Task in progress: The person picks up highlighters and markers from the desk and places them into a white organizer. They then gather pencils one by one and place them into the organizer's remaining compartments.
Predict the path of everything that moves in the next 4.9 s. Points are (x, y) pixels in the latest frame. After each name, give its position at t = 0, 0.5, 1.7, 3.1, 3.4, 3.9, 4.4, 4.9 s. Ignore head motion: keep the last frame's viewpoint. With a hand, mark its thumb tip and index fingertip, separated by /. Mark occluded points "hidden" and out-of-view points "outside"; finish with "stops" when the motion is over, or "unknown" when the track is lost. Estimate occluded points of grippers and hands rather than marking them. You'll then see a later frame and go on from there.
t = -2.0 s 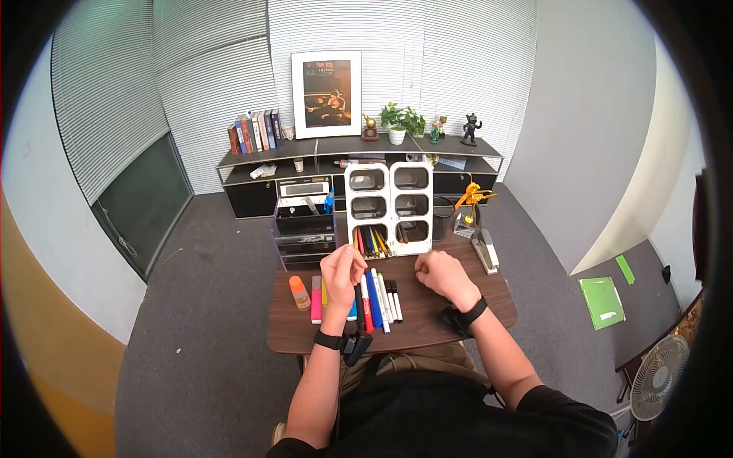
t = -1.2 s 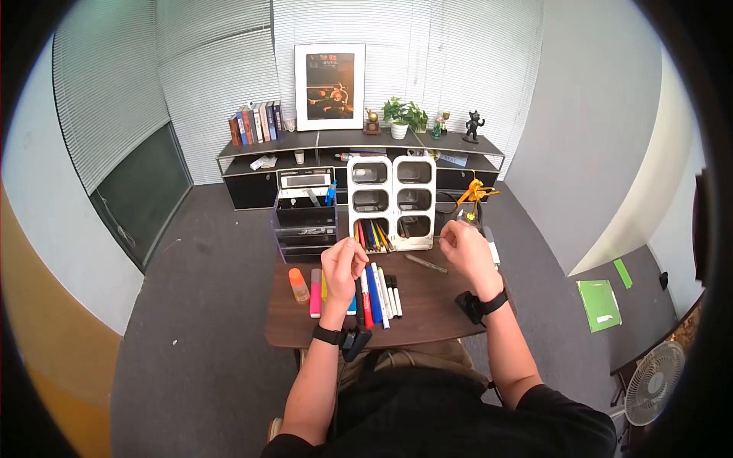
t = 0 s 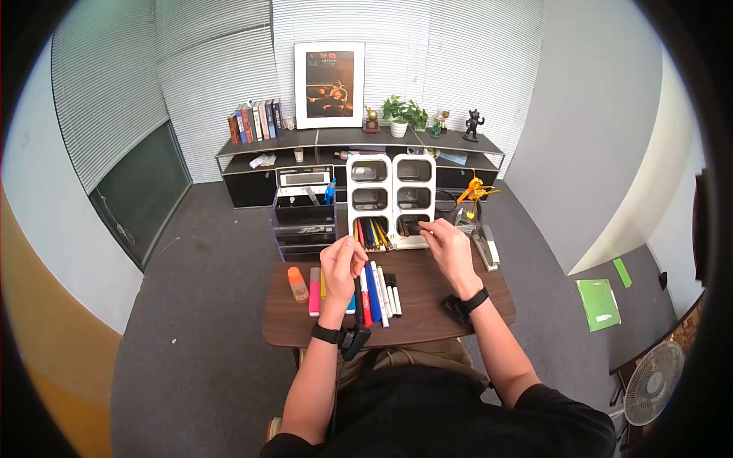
short white marker with black cap: (396, 294) (396, 294) (418, 250) hidden hidden hidden hidden hidden
short white marker with black cap: (391, 294) (391, 294) (391, 294) (391, 294) (394, 296) (440, 219) (407, 206) hidden
right hand: (425, 231)/(425, 224) (419, 245)/(416, 226) (419, 266)/(418, 234) (396, 317)/(386, 273) (398, 319)/(386, 278) (439, 227)/(435, 211) (412, 204)/(410, 202) (402, 281)/(397, 261)

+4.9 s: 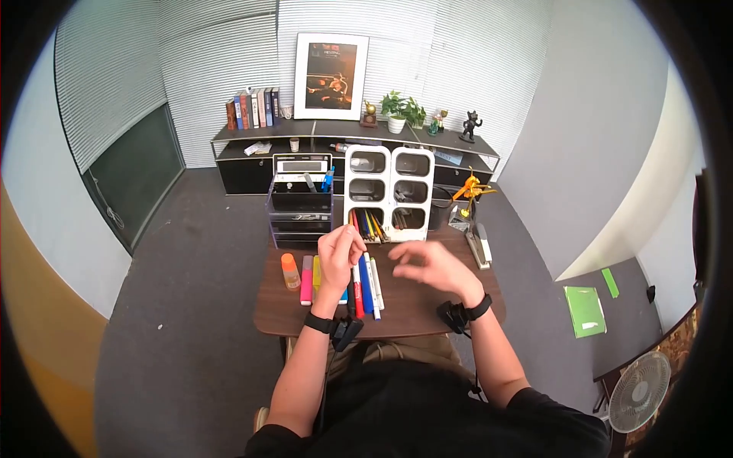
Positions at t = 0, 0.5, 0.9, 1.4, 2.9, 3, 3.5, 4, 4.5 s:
slim white pen: (378, 284) (378, 284) (379, 285) (388, 268) (365, 196) (360, 198) stops
long white marker with blue end: (372, 286) (372, 286) (372, 286) (372, 286) (372, 286) (372, 286) (372, 286) (377, 275) (417, 245)
right hand: (396, 274)/(392, 253) (384, 319)/(370, 271) (385, 315)/(376, 270) (398, 278)/(397, 272) (376, 203)/(377, 198) (367, 203)/(367, 197) (392, 265)/(389, 253) (392, 311)/(387, 297) (420, 253)/(419, 247)

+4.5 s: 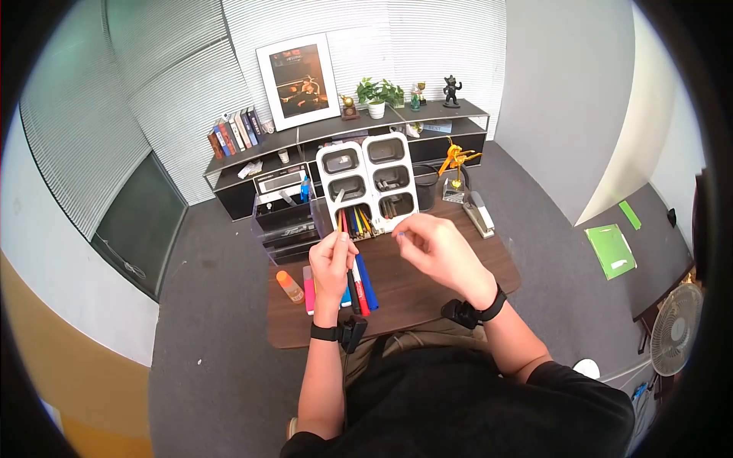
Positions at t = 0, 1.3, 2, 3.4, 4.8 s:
long white marker with blue end: (399, 235) (362, 219) (338, 209) (340, 201) (340, 201)
thick blue marker: (366, 283) (366, 283) (366, 283) (369, 292) (382, 257)
left hand: (341, 232)/(353, 253) (362, 235)/(359, 214) (335, 225)/(337, 210) (370, 280)/(370, 264) (392, 262)/(380, 252)
right hand: (401, 243)/(399, 237) (391, 245)/(383, 225) (390, 253)/(387, 239) (393, 281)/(389, 275) (394, 274)/(389, 258)

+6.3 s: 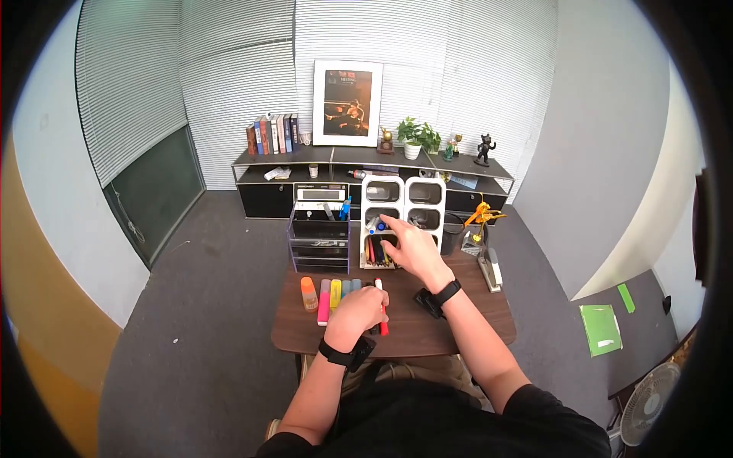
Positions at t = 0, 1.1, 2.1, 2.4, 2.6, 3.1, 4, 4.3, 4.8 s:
thick blue marker: (381, 226) (411, 208) (417, 199) stops
red and white marker: (381, 307) (382, 310) (402, 307) (408, 296) (413, 294) (449, 229) (428, 200) stops
left hand: (384, 319)/(383, 306) (386, 322)/(384, 308) (405, 307)/(402, 306) (406, 296)/(408, 294) (410, 297)/(414, 294) (409, 298)/(406, 299) (371, 289)/(370, 292) (356, 295)/(354, 294) (355, 299)/(354, 294)
right hand: (385, 241)/(384, 220) (426, 212)/(430, 200) (437, 271)/(437, 261) (427, 277)/(425, 261) (420, 273)/(419, 255) (469, 224)/(471, 217) (443, 229)/(442, 213) (374, 326)/(378, 310) (370, 341)/(371, 318)

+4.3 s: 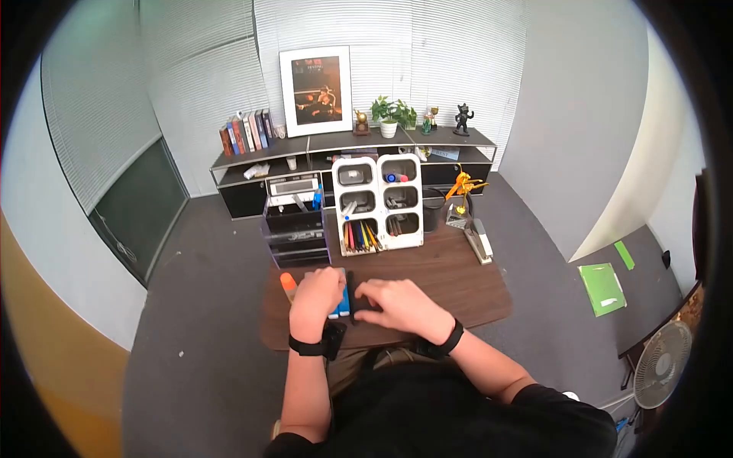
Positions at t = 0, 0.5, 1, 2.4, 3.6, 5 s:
slim white pen: (347, 208) (347, 208) (347, 208) (347, 208) (351, 209) (407, 208)
long white marker with blue end: (348, 213) (348, 213) (348, 213) (361, 208) (404, 207) (404, 207)
black marker: (352, 298) (357, 313) (407, 259) hidden hidden hidden
right hand: (360, 315)/(362, 298) (359, 330)/(357, 306) (410, 249)/(415, 240) (361, 213)/(361, 205) (347, 227)/(347, 213) (418, 222)/(416, 208)

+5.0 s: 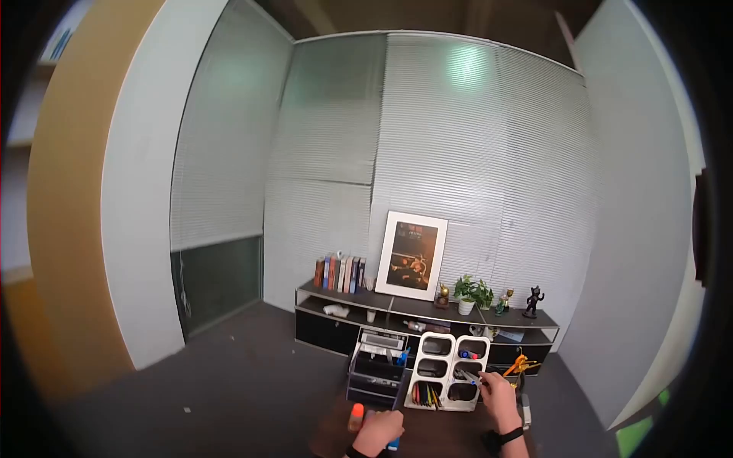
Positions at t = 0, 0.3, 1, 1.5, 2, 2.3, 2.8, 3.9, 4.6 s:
blue highlighter with grey cap: (394, 442) (394, 442) (416, 434) (453, 410) (442, 352) (435, 349) (429, 368) stops
blue highlighter with grey cap: (388, 444) (388, 444) (388, 444) hidden hidden hidden hidden (425, 436) (434, 363)
right hand: (479, 387)/(480, 377) (478, 405)/(480, 396) (423, 450)/(431, 432) (458, 405)/(466, 397) (436, 352)/(441, 345) (435, 353)/(440, 346) (429, 377)/(428, 370) (424, 456)/(430, 438) (440, 368)/(443, 361)

